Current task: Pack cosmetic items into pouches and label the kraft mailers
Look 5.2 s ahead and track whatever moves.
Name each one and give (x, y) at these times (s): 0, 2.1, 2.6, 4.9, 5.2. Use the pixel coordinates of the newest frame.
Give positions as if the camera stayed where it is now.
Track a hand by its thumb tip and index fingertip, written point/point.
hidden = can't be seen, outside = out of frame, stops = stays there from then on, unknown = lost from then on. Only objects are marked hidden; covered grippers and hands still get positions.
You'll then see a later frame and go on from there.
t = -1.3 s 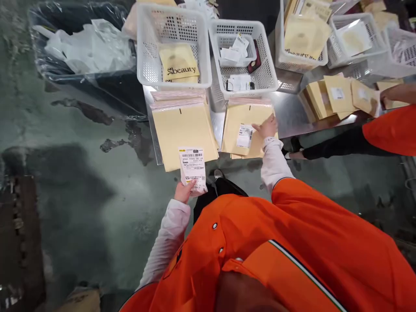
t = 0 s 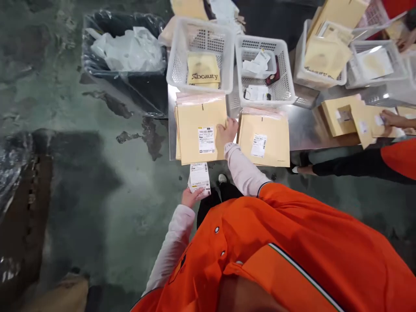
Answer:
bunch of white shipping labels: (200, 179) (202, 167) (208, 165) (195, 169) (208, 161)
kraft mailer: (203, 130) (257, 138) (264, 137) (264, 137) hidden
kraft mailer: hidden (203, 124) (203, 124) (210, 129) (260, 135)
white shipping label: hidden (202, 156) (201, 150) (213, 142) (260, 143)
white shipping label: hidden hidden hidden (195, 162) (207, 152)
left hand: (206, 188)/(201, 184) (207, 175)/(204, 174) (207, 159)/(202, 162) (198, 176)/(200, 173) (210, 166)/(210, 168)
right hand: (220, 125)/(225, 116) (265, 125)/(274, 121) (208, 162)/(212, 157) (233, 123)/(238, 119) (239, 139)/(248, 131)

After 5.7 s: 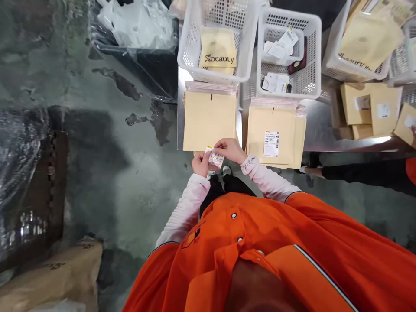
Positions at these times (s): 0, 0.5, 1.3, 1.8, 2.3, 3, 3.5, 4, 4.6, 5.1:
bunch of white shipping labels: (215, 160) (208, 166) (208, 166) (199, 171) (217, 157) (217, 163) (209, 173) (213, 156) (217, 159) (211, 170)
kraft mailer: (210, 120) (210, 120) (210, 120) (219, 120) (279, 131) (279, 131) (279, 131) hidden hidden hidden
kraft mailer: hidden hidden hidden (209, 117) (209, 117) (209, 117) (209, 117) (267, 135) (269, 131) (269, 131)
white shipping label: (215, 157) (207, 159) (210, 134) (221, 135) (278, 141) (278, 141) (278, 141) hidden hidden hidden
white shipping label: hidden hidden (210, 161) (198, 167) (216, 152) (216, 154) (211, 128) (265, 146) (268, 144) (268, 144)
white shipping label: hidden hidden hidden hidden hidden hidden (208, 167) (213, 146) (215, 151) (206, 128)
left hand: (210, 150)/(204, 159) (209, 154)/(205, 154) (214, 174)/(209, 172) (202, 170)/(200, 169) (220, 167)/(214, 161) (219, 155)/(214, 157) (214, 179)/(210, 178) (214, 158)/(213, 160) (216, 149)/(213, 152) (213, 172)/(211, 174)
right hand: (213, 150)/(214, 150) (205, 146)/(209, 147) (210, 118)/(213, 109) (241, 119)/(243, 115) (233, 143)/(236, 148) (212, 142)/(214, 141) (223, 119)/(232, 112) (281, 131)/(289, 128) (214, 149)/(215, 149) (210, 117)/(217, 107)

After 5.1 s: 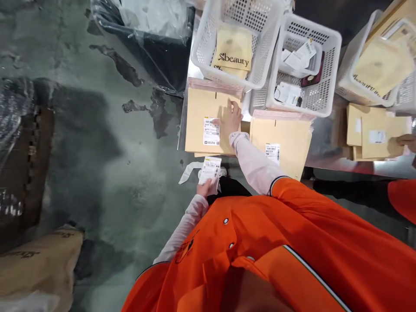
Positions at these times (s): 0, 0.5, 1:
bunch of white shipping labels: (210, 174) (203, 162) (221, 155)
kraft mailer: (213, 119) (211, 121) (280, 146)
white shipping label: (211, 132) (212, 135) (277, 159)
left hand: (212, 176)/(209, 178) (203, 166)/(199, 162) (222, 162)/(218, 159)
right hand: (216, 120)/(225, 110) (230, 119)/(238, 112) (239, 153)/(244, 143)

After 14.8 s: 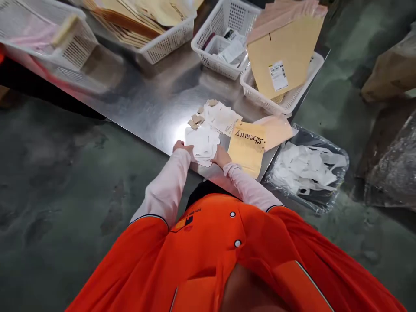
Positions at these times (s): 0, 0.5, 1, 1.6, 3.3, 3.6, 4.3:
flat white sachet: (203, 141) (190, 135) (185, 133) (179, 131) stops
packet with round tan cosmetic pad: (224, 120) (224, 120) (223, 123) (201, 130) (220, 154) (225, 153) (234, 153)
right hand: (212, 163)/(217, 148) (201, 149)/(206, 138) (225, 127)/(226, 126) (214, 128)/(220, 131) (231, 159)/(230, 160) (237, 164)/(237, 167) (244, 164)/(239, 161)

